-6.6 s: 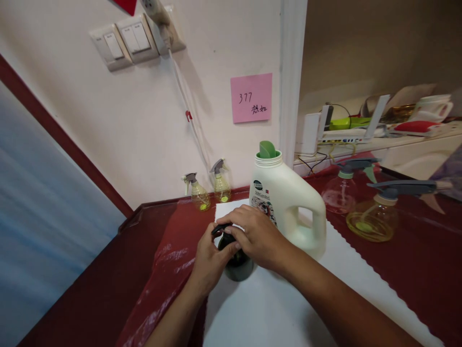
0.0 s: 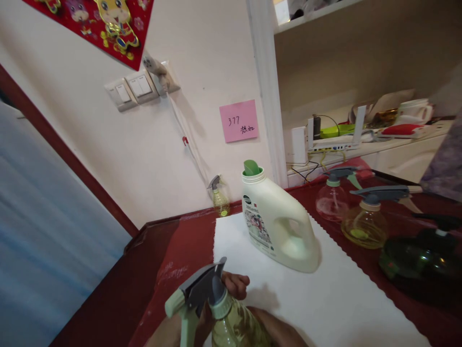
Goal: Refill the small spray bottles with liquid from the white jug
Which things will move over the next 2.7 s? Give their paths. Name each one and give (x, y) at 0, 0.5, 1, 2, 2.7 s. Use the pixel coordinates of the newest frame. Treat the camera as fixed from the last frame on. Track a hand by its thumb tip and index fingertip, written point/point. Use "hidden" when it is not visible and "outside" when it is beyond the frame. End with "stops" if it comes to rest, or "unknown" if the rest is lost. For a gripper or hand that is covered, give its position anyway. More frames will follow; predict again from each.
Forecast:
small yellow ribbed spray bottle: (237, 330) (239, 330) (242, 324) (249, 315) (252, 318)
grey trigger spray head with tube: hidden (217, 278) (216, 268) (146, 241) (166, 258)

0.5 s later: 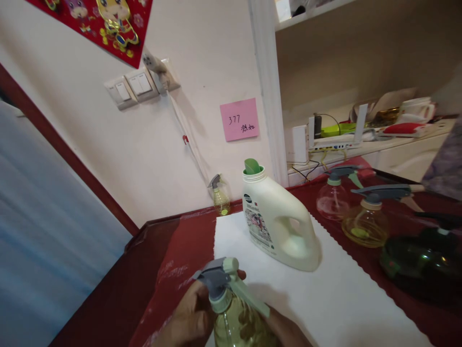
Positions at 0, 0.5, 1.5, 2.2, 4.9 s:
small yellow ribbed spray bottle: (240, 328) (242, 322) (249, 313) (252, 316) (225, 243)
grey trigger spray head with tube: (217, 277) (216, 266) (146, 240) (166, 257) (178, 266)
left hand: (201, 323)/(225, 271) (215, 306)/(225, 262) (156, 250)/(162, 239) (159, 268)/(163, 263) (231, 248)/(219, 226)

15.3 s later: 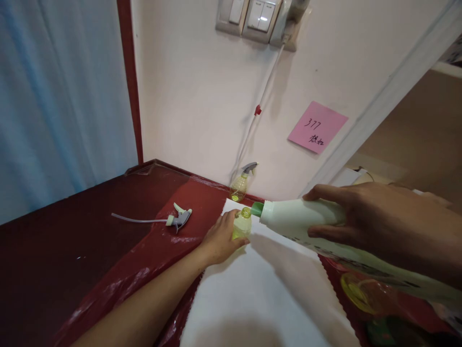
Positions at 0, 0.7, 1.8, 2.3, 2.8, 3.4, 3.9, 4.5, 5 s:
small yellow ribbed spray bottle: (241, 226) (241, 225) (240, 226) (238, 225) (238, 226) (239, 224) (254, 258) (257, 289) (253, 290)
white jug with green spout: (339, 241) (339, 240) (340, 245) (339, 248) (303, 224) (308, 223) stops
left hand: (247, 239)/(240, 213) (246, 240)/(240, 213) (245, 238)/(239, 213) (244, 234)/(237, 208) (244, 230)/(236, 207) (248, 229)/(238, 207) (262, 271)/(251, 233) (258, 303)/(253, 241) (168, 220)/(174, 213)
right hand: (317, 223)/(307, 208) (316, 222)/(309, 209) (313, 229)/(309, 210) (332, 225)/(334, 210) (321, 221)/(329, 213) (355, 250)/(364, 235) (253, 310)/(267, 255) (245, 319)/(260, 261) (247, 321)/(255, 260)

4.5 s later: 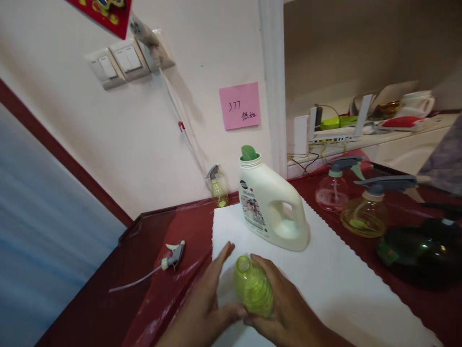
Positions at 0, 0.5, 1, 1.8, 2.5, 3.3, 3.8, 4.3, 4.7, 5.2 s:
small yellow ribbed spray bottle: (253, 287) (253, 289) (252, 289) (250, 287) (254, 287) (256, 287) (249, 298) (247, 301) stops
grey trigger spray head with tube: (175, 256) (174, 257) (152, 220) (197, 237) (233, 250) (241, 254) stops
left hand: (244, 305)/(230, 247) (165, 268)/(172, 256) (151, 236)/(161, 226) unknown
right hand: (251, 322)/(249, 258) (255, 323)/(248, 259) (254, 325)/(248, 259) (252, 327)/(246, 258) (252, 327)/(246, 257) (253, 327)/(248, 255) (253, 260)/(229, 255) (245, 262)/(243, 265) (247, 263)/(247, 268) (248, 260)/(244, 264)

